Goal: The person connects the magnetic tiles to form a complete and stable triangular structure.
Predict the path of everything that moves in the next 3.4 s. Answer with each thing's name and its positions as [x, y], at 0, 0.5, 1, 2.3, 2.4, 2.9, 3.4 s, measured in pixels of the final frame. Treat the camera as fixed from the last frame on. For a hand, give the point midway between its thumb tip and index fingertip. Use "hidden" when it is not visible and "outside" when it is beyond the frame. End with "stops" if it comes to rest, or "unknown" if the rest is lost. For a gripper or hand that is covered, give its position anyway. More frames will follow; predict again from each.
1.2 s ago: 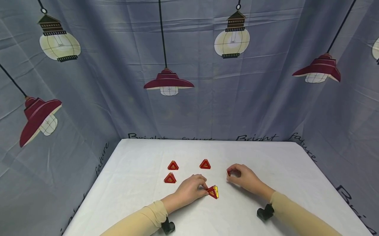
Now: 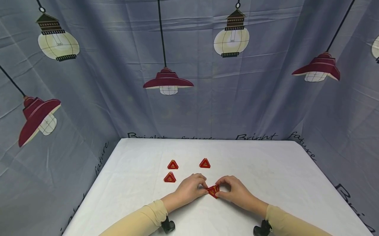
red and yellow triangular magnetic tile: [217, 189] [218, 190] [218, 190] [214, 185] [212, 183] [208, 177] [206, 174]
red magnetic tile pyramid: [213, 191] [214, 191] [214, 191] [212, 187] [211, 185] [207, 179] [206, 176]
left hand: [210, 192] [211, 192] [211, 191] [209, 190] [208, 189] [206, 182] [205, 179]
right hand: [219, 190] [220, 194] [220, 194] [218, 188] [218, 187] [214, 184] [213, 180]

